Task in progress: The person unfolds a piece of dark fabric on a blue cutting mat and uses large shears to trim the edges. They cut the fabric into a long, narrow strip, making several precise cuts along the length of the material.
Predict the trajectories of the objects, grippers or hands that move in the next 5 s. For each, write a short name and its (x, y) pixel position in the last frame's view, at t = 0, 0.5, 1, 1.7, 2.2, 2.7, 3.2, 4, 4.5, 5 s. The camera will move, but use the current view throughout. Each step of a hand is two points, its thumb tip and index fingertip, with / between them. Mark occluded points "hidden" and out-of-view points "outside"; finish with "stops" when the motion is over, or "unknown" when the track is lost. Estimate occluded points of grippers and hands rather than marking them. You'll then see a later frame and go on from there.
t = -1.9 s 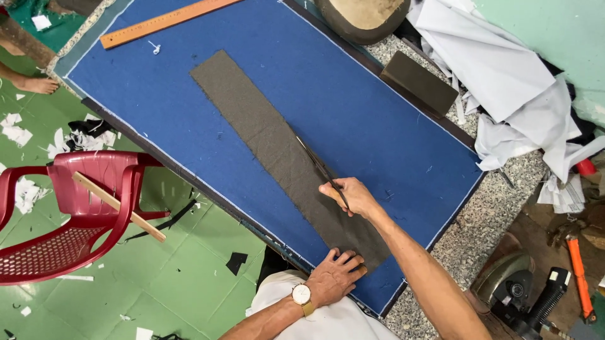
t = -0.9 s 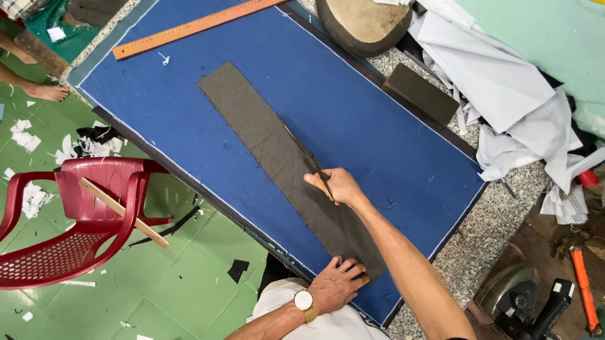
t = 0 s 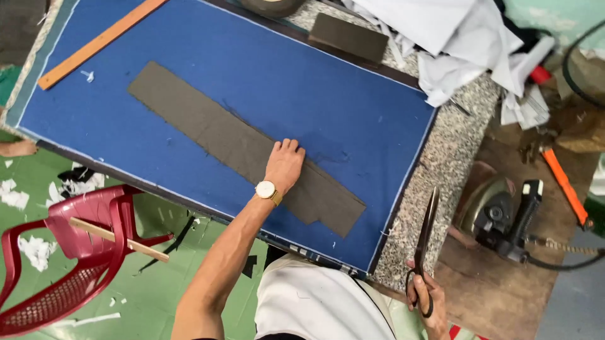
large tailor's shears: (423, 250) (450, 255) (402, 249) (411, 263) (408, 259) (396, 255) (392, 250) (392, 249) (378, 239) (363, 228)
thin dark fabric sliver: (307, 160) (376, 225) hidden hidden hidden hidden hidden hidden hidden hidden
left hand: (295, 154)/(297, 158) (406, 275)/(398, 273) (314, 250)/(317, 241) (347, 261)/(346, 241) stops
right hand: (416, 275)/(407, 261) (438, 276)/(431, 255) (407, 284)/(401, 260) (433, 290)/(418, 274) (425, 283)/(418, 269) (404, 279)/(400, 259) (402, 277)/(399, 258) (406, 276)/(402, 261) (388, 264)/(388, 252) (371, 249)/(371, 241)

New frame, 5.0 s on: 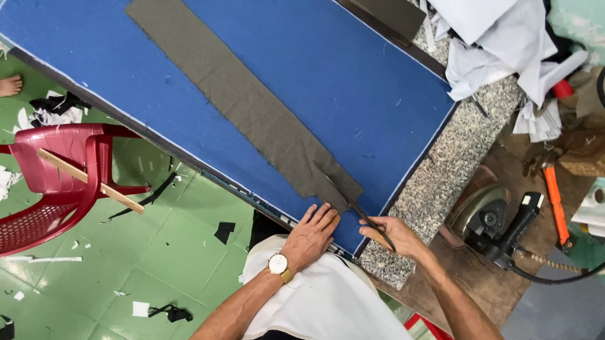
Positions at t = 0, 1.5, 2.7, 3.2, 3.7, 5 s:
large tailor's shears: (357, 210) (314, 165) (281, 133) (271, 122) (263, 117) (238, 90)
long dark fabric piece: (246, 102) (235, 100) (248, 111) (248, 109) (234, 101) (214, 76)
left hand: (333, 239)/(340, 217) (332, 232)/(338, 218) (332, 235)/(339, 217) (332, 238)/(338, 218) (223, 152)/(224, 142) (178, 77)/(177, 60)
right hand: (362, 232)/(362, 224) (315, 184)/(319, 184) (278, 148)/(293, 160) (266, 137)/(288, 149) (260, 137)/(272, 143) (235, 107)/(252, 114)

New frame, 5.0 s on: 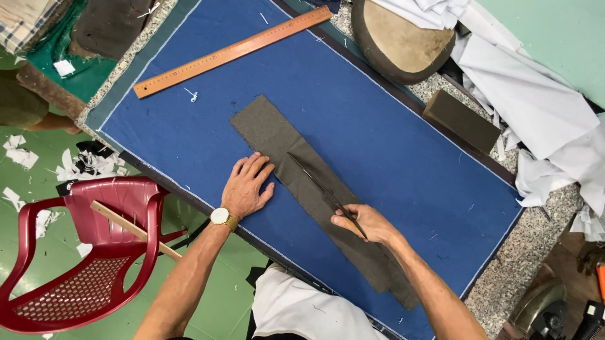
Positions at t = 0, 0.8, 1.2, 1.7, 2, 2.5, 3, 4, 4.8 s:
large tailor's shears: (330, 196) (358, 224) (341, 213) (336, 195) (318, 180) (308, 174) (294, 160) (269, 134) (451, 261)
left hand: (273, 182)/(274, 165) (265, 150)/(257, 121) (271, 166)/(259, 145) (306, 213)/(300, 192) (305, 213)/(300, 192) (305, 213)/(300, 192) (305, 213)/(301, 192) (305, 213)/(299, 192) (292, 139)/(280, 119)
right hand: (331, 219)/(339, 217) (363, 252)/(360, 241) (348, 235)/(348, 224) (343, 214)/(345, 210) (322, 201)/(327, 194) (311, 196)/(315, 190) (294, 175)/(301, 176) (263, 150)/(272, 159) (435, 283)/(449, 276)

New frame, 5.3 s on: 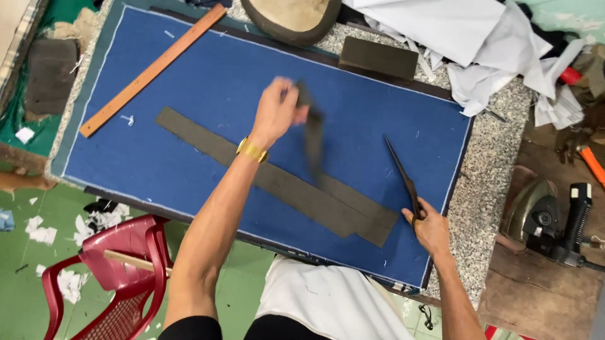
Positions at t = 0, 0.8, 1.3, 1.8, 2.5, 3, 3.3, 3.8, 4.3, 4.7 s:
large tailor's shears: (408, 184) (435, 207) (440, 266) (404, 260) (389, 252) (385, 248) (374, 242) (357, 235) (340, 225) (330, 221)
dark fabric strip: (320, 170) (380, 105) stops
thin dark fabric offcut: hidden hidden hidden hidden (339, 231) (337, 229) (333, 227) (328, 225) (320, 224) (310, 219)
left hand: (296, 89)/(298, 91) (315, 233)/(311, 222) (340, 257)/(338, 252) (351, 243)/(357, 248) (344, 236)/(349, 241) (344, 236)/(349, 240) (345, 237)/(350, 240) (345, 238)/(350, 242) (340, 247)/(344, 253) (342, 248)/(344, 256)
right hand: (403, 210)/(418, 200) (433, 224)/(429, 217) (468, 293)/(437, 274) (425, 280)/(410, 268) (404, 274)/(396, 257) (402, 267)/(398, 259) (386, 260)/(382, 252) (365, 252)/(364, 244) (345, 236)/(350, 234) (331, 231)/(337, 228)

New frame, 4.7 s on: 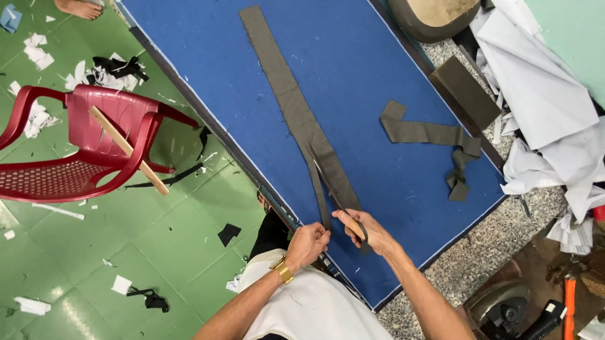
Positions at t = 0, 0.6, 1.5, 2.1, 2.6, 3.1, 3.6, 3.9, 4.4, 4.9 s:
large tailor's shears: (337, 203) (323, 175) (307, 144) (294, 118) (287, 100) (280, 83) (271, 71) (263, 61) (363, 159) (424, 277)
thin dark fabric offcut: (318, 192) (313, 180) (309, 175) (307, 166) (304, 158) (305, 156) (307, 154) (305, 151) (184, 237) hidden
left hand: (330, 234)/(326, 241) (330, 234)/(324, 242) (329, 236)/(323, 244) (328, 238)/(321, 243) (328, 238)/(321, 243) (329, 239)/(323, 243) (332, 239)/(327, 243) (329, 240)/(324, 243) (201, 258)/(200, 264) (301, 188)/(302, 169)
right hand: (336, 211)/(336, 214) (323, 186)/(320, 192) (308, 155)/(304, 166) (294, 123)/(293, 142) (287, 104)/(288, 126) (278, 90)/(282, 112) (267, 76)/(275, 99) (257, 64)/(268, 88) (362, 180)/(352, 176) (413, 297)/(403, 286)

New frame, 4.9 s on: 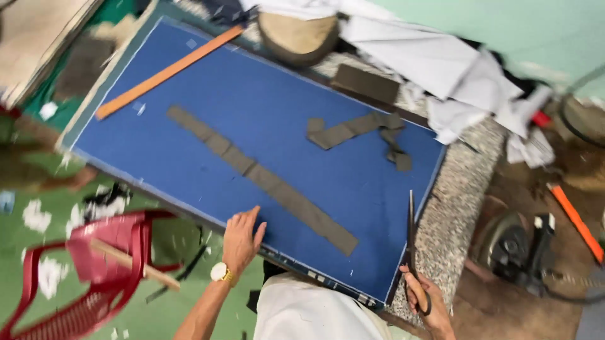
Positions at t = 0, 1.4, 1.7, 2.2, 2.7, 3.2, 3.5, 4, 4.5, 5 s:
large tailor's shears: (412, 250) (371, 274) (382, 217) (373, 217) (373, 217) (373, 217) (373, 217) (374, 215) (373, 219) (365, 215)
long dark fabric piece: (262, 178) (259, 143) (249, 141) (221, 144) (220, 151) (221, 152) (221, 152) (220, 150) stops
dark fabric strip: (362, 126) (357, 128) (346, 133) (314, 156) (314, 159) (316, 158) (319, 158) stops
left hand: (264, 224)/(258, 207) (319, 153)/(326, 140) (293, 168)/(297, 149) (240, 171)/(236, 156) (246, 185)/(238, 170) (249, 184)/(243, 171) (250, 186)/(245, 172) (250, 190)/(247, 173) stops
right hand: (408, 273)/(400, 268) (350, 276)/(348, 279) (355, 229)/(368, 231) (499, 272)/(532, 271) (503, 273)/(540, 275) (500, 274)/(537, 275) (450, 249)/(475, 246) (342, 227)/(358, 220) (349, 240)/(370, 232) (340, 229)/(368, 232)

